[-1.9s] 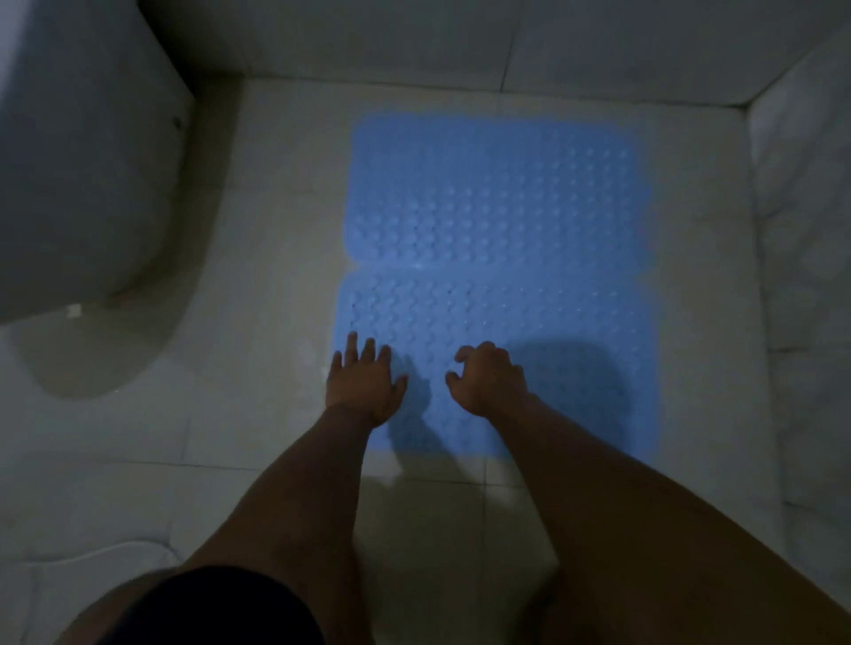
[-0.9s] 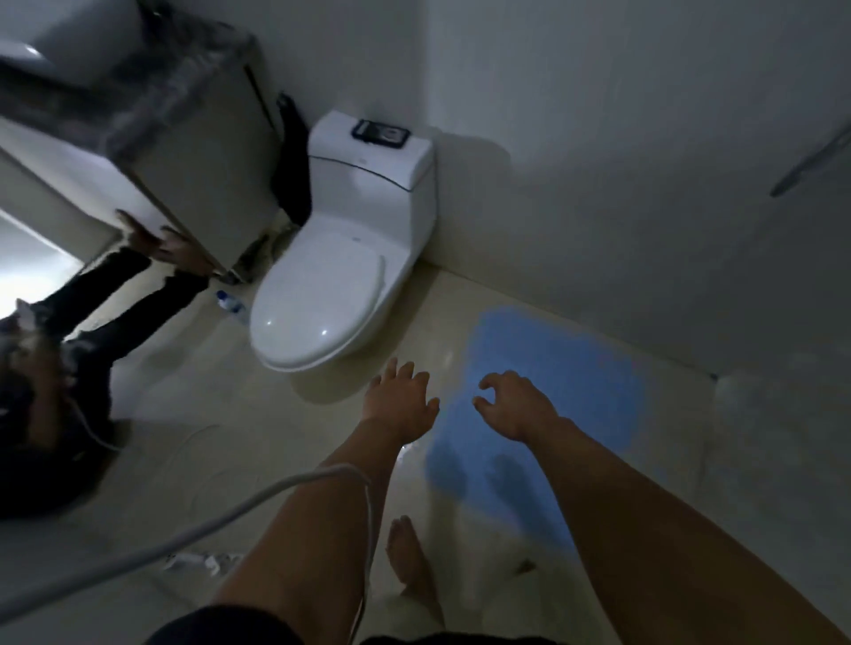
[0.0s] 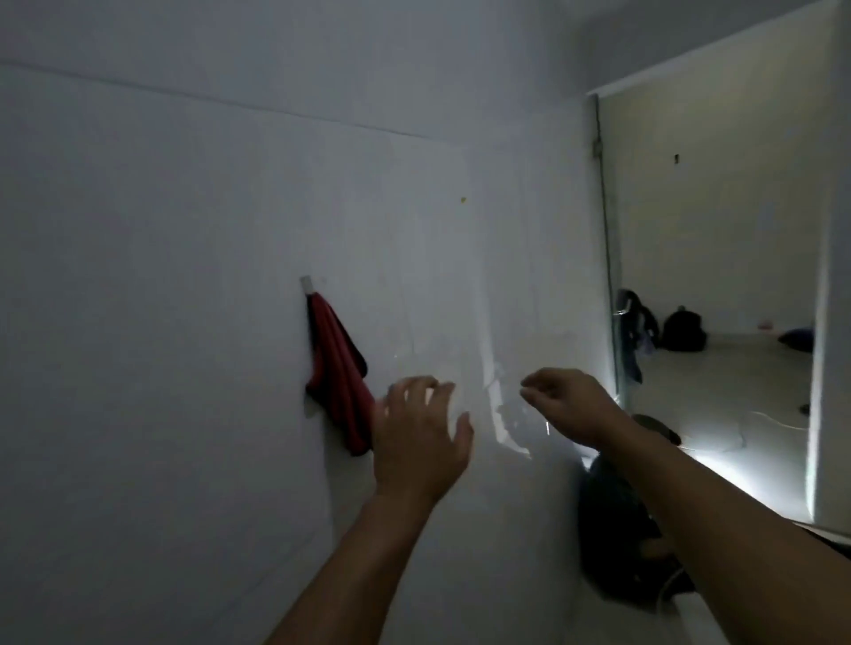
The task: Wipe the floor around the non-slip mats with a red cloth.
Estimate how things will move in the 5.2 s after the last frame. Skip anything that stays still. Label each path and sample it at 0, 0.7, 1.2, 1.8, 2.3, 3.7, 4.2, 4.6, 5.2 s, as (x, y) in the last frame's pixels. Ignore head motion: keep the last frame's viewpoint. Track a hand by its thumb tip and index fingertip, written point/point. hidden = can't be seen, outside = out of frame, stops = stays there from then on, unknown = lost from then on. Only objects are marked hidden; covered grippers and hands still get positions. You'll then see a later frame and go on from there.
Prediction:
red cloth with black trim: (339, 375) (342, 355) (592, 454) hidden hidden hidden hidden hidden hidden
left hand: (466, 417)/(450, 390) (322, 326)/(299, 302) (608, 401)/(610, 441) unknown
right hand: (522, 396)/(523, 394) (363, 346)/(373, 346) (663, 355)/(654, 339) unknown

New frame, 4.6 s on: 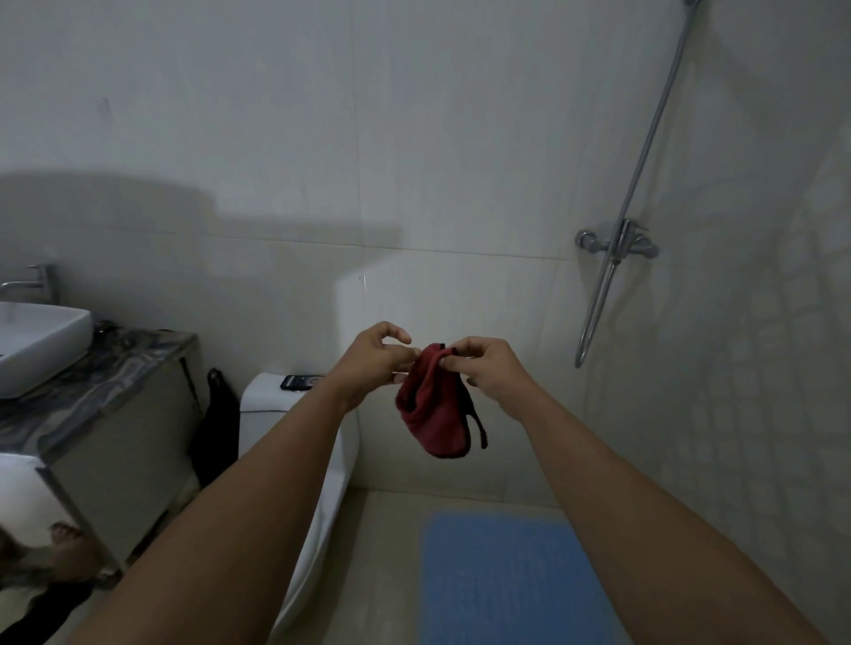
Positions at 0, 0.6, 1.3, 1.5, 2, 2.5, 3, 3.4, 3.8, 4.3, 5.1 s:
red cloth with black trim: (436, 403) (468, 409) (487, 467) (465, 508) outside (398, 608) outside outside (392, 635) (403, 557) (428, 510)
left hand: (418, 357)/(409, 346) (439, 410)/(447, 385) (468, 464)/(453, 468) (438, 492)/(431, 491) outside outside outside outside outside (420, 607)/(412, 595) (436, 571)/(423, 557)
right hand: (442, 362)/(447, 361) (467, 360)/(467, 364) (485, 436)/(484, 441) (461, 476)/(455, 483) outside (394, 638)/(392, 622) outside outside outside/(393, 640) (402, 574)/(399, 557) (425, 520)/(427, 511)

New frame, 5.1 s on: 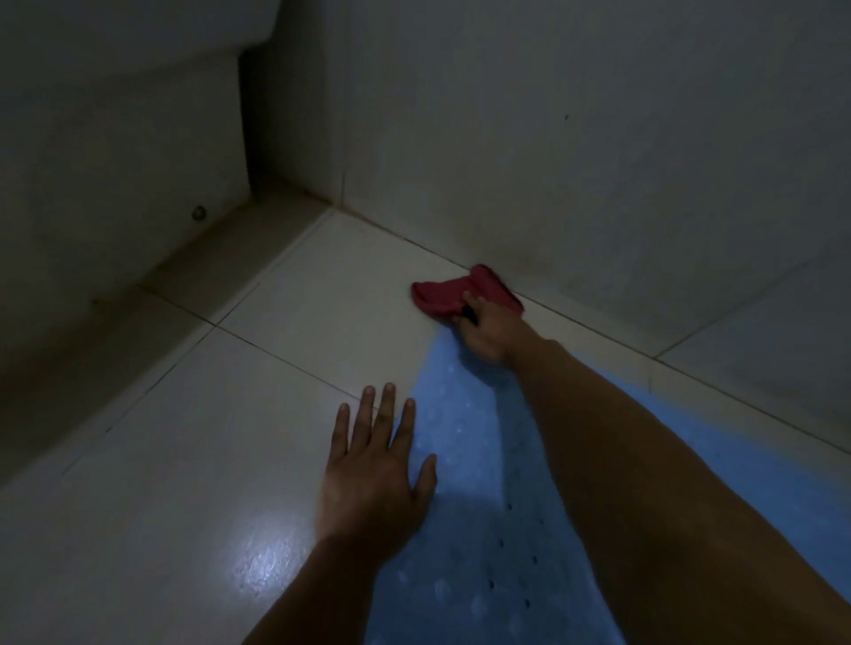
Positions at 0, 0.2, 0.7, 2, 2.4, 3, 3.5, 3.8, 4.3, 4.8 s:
red cloth with black trim: (465, 294) (558, 315) (562, 330) (769, 421) (833, 493) outside outside outside outside outside
left hand: (433, 455)/(409, 398) (432, 453)/(408, 396) (429, 455)/(404, 400) (644, 560)/(619, 488) (646, 564)/(620, 490) (650, 572)/(617, 488) (691, 624)/(630, 488) (685, 620)/(621, 488) outside outside
right hand: (448, 313)/(458, 298) (546, 328)/(520, 312) (560, 348)/(539, 336) (774, 435)/(731, 405) unknown

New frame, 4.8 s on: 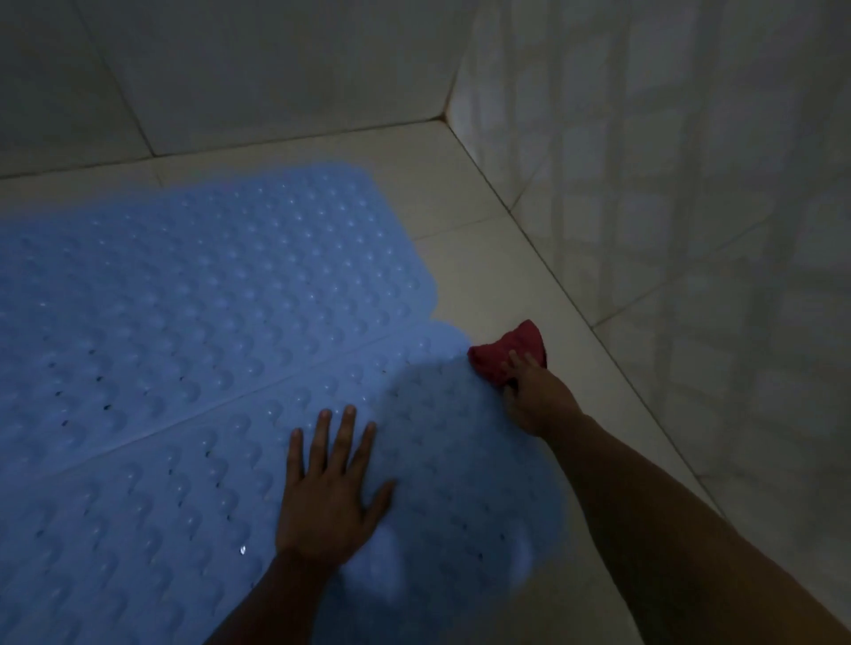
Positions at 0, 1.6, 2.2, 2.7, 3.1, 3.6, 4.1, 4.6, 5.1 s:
red cloth with black trim: (508, 354) hidden outside outside outside hidden hidden hidden hidden
left hand: (387, 482)/(365, 425) outside outside outside outside unknown

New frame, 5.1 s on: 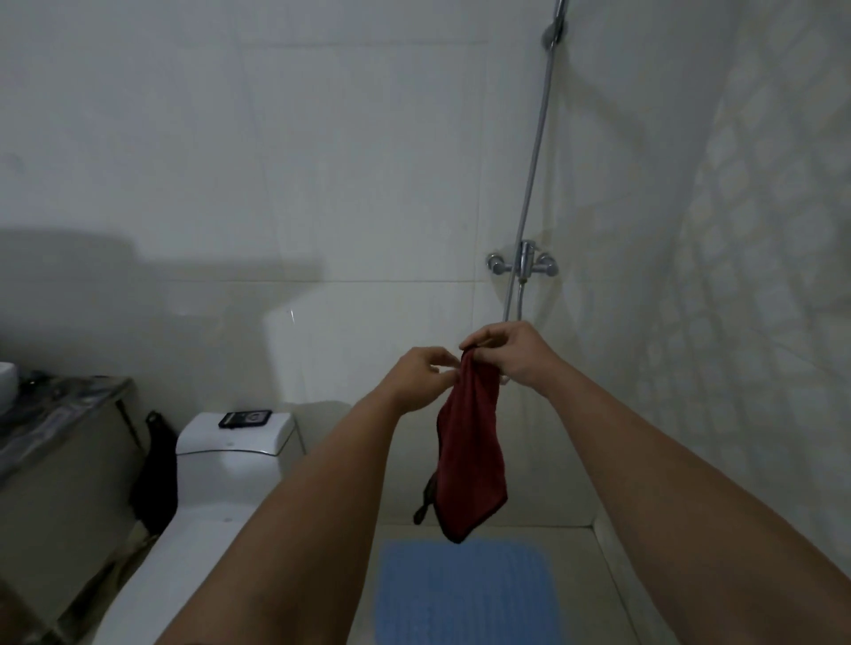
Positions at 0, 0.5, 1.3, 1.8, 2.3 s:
red cloth with black trim: (468, 452) (368, 437) outside hidden hidden
left hand: (463, 373)/(460, 368) (339, 367)/(325, 380) outside unknown
right hand: (480, 358)/(470, 351) (366, 379)/(366, 384) outside unknown

